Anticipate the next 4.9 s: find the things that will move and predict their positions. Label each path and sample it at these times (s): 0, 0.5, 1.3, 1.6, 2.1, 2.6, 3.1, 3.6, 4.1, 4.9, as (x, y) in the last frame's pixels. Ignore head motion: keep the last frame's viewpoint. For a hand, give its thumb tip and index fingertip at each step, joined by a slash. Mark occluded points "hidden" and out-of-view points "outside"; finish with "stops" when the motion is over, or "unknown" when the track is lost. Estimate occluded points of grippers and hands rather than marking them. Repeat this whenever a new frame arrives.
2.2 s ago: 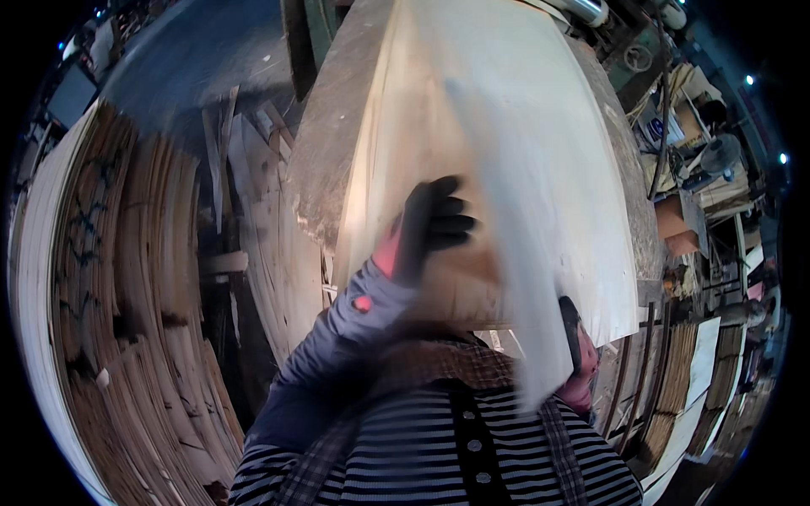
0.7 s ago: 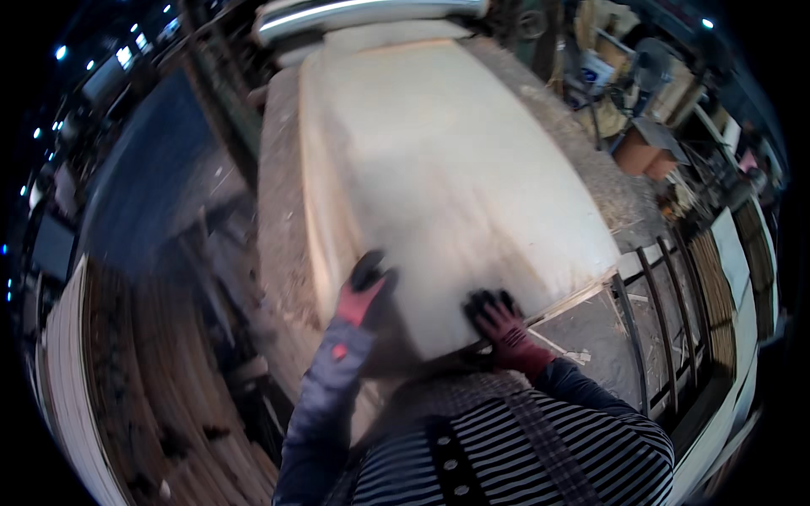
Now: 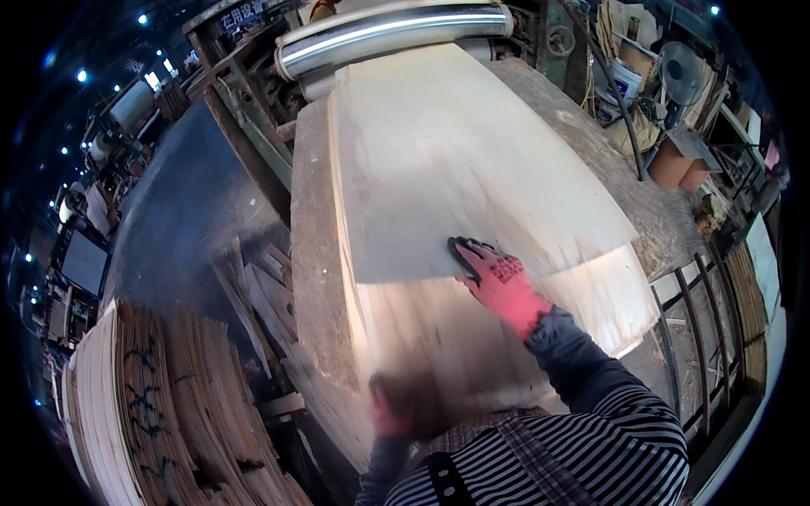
pale veneer sheet: (462, 158) (438, 119) hidden hidden hidden hidden hidden hidden hidden hidden
pale veneer sheet: (456, 329) (456, 329) (492, 289) (481, 179) (457, 125) hidden hidden hidden hidden hidden
pale veneer sheet with brown blemishes: hidden hidden (378, 337) (378, 337) (378, 337) (462, 295) (474, 341) (459, 144) (429, 123) hidden
pale streaked veneer sheet: hidden hidden hidden hidden hidden hidden hidden (475, 323) (475, 323) (470, 265)
left hand: (414, 400)/(374, 378) (404, 406)/(375, 383) (462, 432)/(460, 394) (371, 370)/(358, 350) (422, 412)/(391, 386) (417, 392)/(387, 364) (431, 418)/(411, 375) (403, 404)/(377, 380) (409, 397)/(374, 376) (429, 376)/(398, 353)
right hand: (464, 279)/(462, 245) (444, 265)/(444, 232) (533, 416)/(531, 387) (491, 313)/(496, 276) (429, 214)/(439, 177) (517, 382)/(525, 341) (535, 429)/(532, 401) (462, 262)/(457, 234) (468, 301)/(469, 269) (508, 418)/(514, 381)

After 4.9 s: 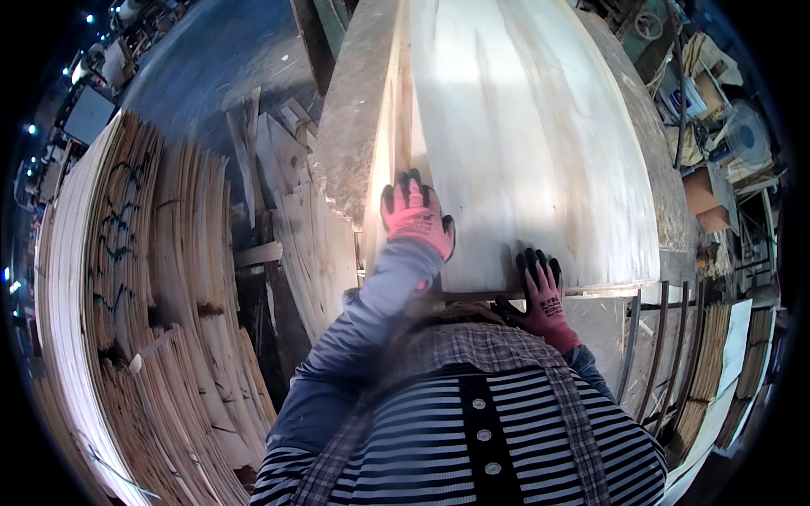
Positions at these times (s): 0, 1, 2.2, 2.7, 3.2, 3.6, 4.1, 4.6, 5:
pale streaked veneer sheet: (525, 126) (529, 4) hidden hidden hidden hidden hidden hidden hidden
pale streaked veneer sheet: hidden (509, 132) (518, 105) (527, 90) (527, 10) outside hidden hidden hidden
pale streaked veneer sheet: hidden hidden hidden hidden (487, 159) (518, 113) (536, 126) (530, 31) outside
left hand: (450, 218)/(427, 184) (429, 254)/(400, 214) (448, 210)/(461, 188) (455, 230)/(424, 190) (427, 252)/(419, 221) (434, 223)/(423, 210) (456, 261)/(448, 219) (429, 240)/(414, 221) (432, 234)/(420, 222)
right hand: (507, 303)/(526, 263) (480, 101)/(491, 76) (524, 286)/(538, 239) (495, 273)/(506, 222) (474, 90)/(492, 64) (506, 278)/(512, 230) (561, 313)/(574, 281) (520, 181)/(525, 147) (489, 96)/(504, 70)

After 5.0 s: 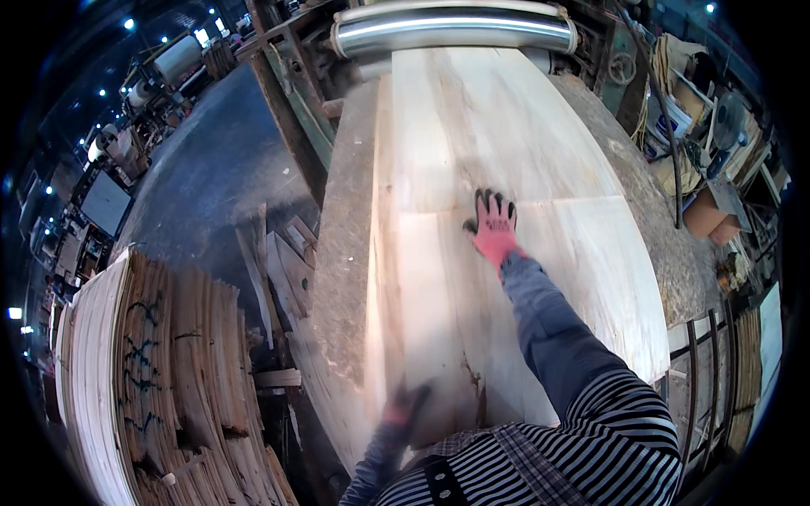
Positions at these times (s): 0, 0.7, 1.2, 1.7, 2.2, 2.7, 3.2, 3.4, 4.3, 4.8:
pale streaked veneer sheet: (494, 120) (398, 108) hidden hidden hidden hidden hidden hidden hidden hidden
pale streaked veneer sheet: (494, 291) (492, 268) (512, 227) (500, 134) (486, 129) hidden hidden hidden hidden hidden
knotty veneer sheet: hidden hidden (460, 411) (460, 411) (495, 294) (500, 282) (499, 154) (497, 130) hidden hidden
knotty veneer sheet: hidden hidden hidden hidden hidden hidden (499, 316) (499, 316) (503, 323) (506, 177)
left hand: (425, 392)/(416, 376) (465, 392)/(468, 373) (410, 414)/(378, 388) (405, 413)/(380, 388) (450, 419)/(436, 383) (411, 416)/(411, 392) (422, 411)/(394, 389) (409, 405)/(402, 388) (398, 419)/(405, 395) (400, 412)/(379, 389)
right hand: (467, 235)/(477, 201) (539, 419)/(552, 388) (509, 370)/(515, 333) (477, 232)/(489, 201) (520, 430)/(527, 394) (524, 436)/(531, 400) (492, 262)/(497, 233) (485, 236)/(496, 208) (520, 457)/(536, 421) (489, 301)/(496, 268)

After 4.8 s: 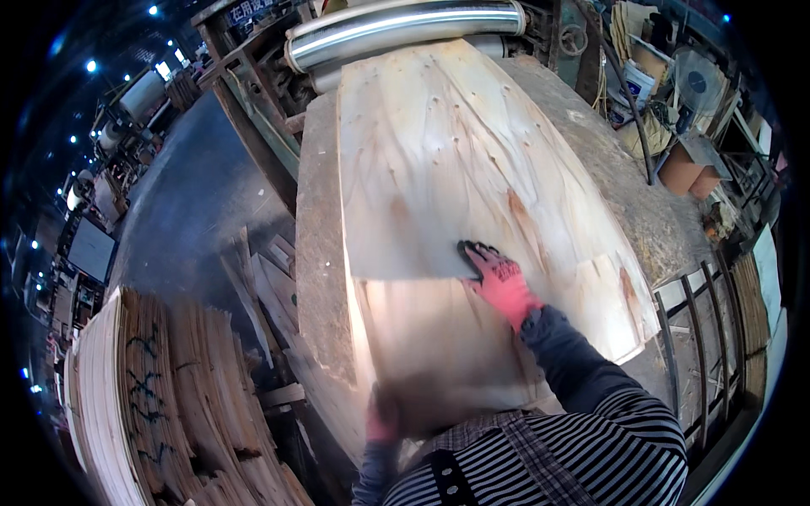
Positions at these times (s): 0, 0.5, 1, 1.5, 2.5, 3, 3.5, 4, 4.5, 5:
knotty veneer sheet: (462, 158) (440, 111) hidden hidden hidden hidden hidden hidden hidden hidden
knotty veneer sheet: (462, 335) (462, 335) (448, 291) (458, 235) (428, 83) hidden hidden hidden hidden hidden
knotty veneer sheet: hidden hidden hidden (457, 404) (473, 245) (465, 286) (447, 161) (436, 100) hidden hidden
knotty veneer sheet: hidden hidden hidden hidden hidden (381, 342) (381, 342) (381, 342) (446, 336) (456, 215)
left hand: (397, 404)/(374, 384) (400, 408)/(374, 387) (413, 401)/(387, 365) (403, 401)/(373, 381) (417, 412)/(387, 374) (416, 422)/(392, 384) (401, 405)/(381, 382) (401, 401)/(381, 380) (450, 430)/(420, 375) (405, 406)/(374, 388)
right hand: (466, 282)/(469, 249) (463, 280)/(469, 242) (503, 414)/(504, 376) (496, 377)/(493, 340) (487, 372)/(486, 337) (525, 417)/(536, 378) (462, 285)/(466, 255) (448, 295)/(453, 256) (529, 423)/(540, 380) (510, 359)/(514, 320)

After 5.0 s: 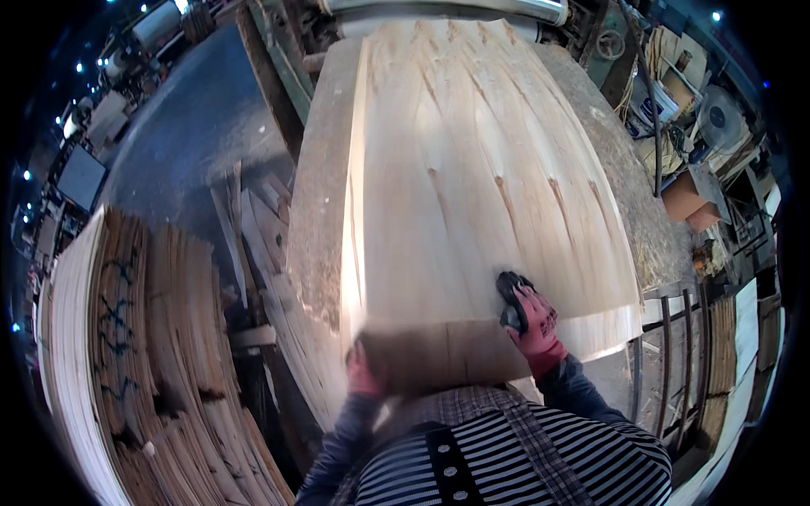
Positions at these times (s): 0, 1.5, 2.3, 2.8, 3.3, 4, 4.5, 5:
knotty veneer sheet: (456, 350) (495, 210) (486, 152) (479, 198) (469, 230) stops
bundle of knotty veneer sheets: (73, 335) (73, 335) (73, 335) (73, 335) (73, 335) (99, 401) (104, 404) (122, 430)
left hand: (387, 360)/(357, 336) (406, 368)/(375, 329) (387, 359)/(363, 332) (361, 368)/(342, 346) (332, 428)/(309, 428) unknown
right hand: (503, 328)/(514, 287) (517, 377)/(532, 339) (485, 305)/(488, 270) (480, 373)/(484, 339) (441, 351)/(417, 324) (376, 405)/(350, 387) (341, 435)/(317, 425) (259, 471)/(240, 458)

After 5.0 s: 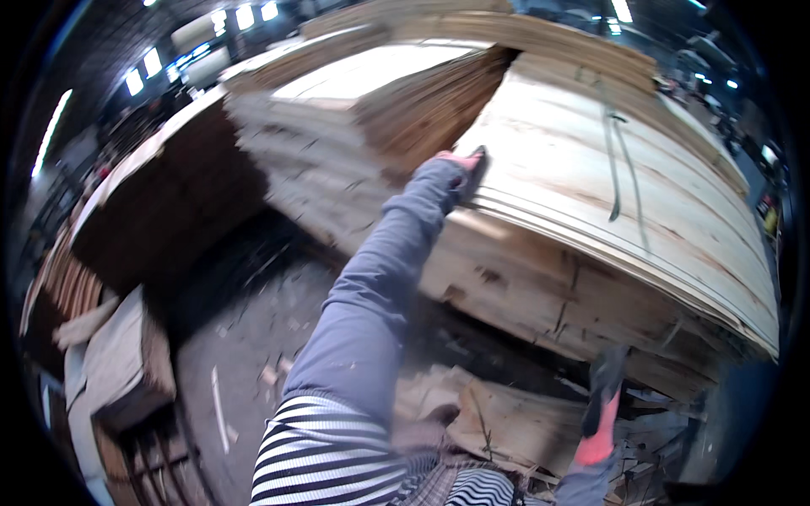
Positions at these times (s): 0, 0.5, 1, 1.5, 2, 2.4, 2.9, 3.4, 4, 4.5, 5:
bundle of knotty veneer sheets: (633, 190) (572, 288) (594, 325) (597, 313) (618, 323) (621, 341) (630, 348) (635, 359) outside hidden outside
left hand: (479, 156)/(448, 169) (412, 439)/(373, 416) (465, 216)/(447, 170) (452, 164)/(442, 160) (500, 202)/(495, 198) (522, 224)/(520, 222) (521, 242)/(523, 244) (543, 247)/(545, 253) (609, 373)/(618, 377) (608, 432)/(628, 421) (577, 429)/(579, 436)
right hand: (605, 382)/(615, 362) (614, 452)/(618, 435) (594, 474)/(589, 463) (574, 476)/(579, 469) (596, 493)/(600, 487) (574, 500)/(594, 498) (579, 499)/(586, 496) (555, 494)/(570, 494) unknown

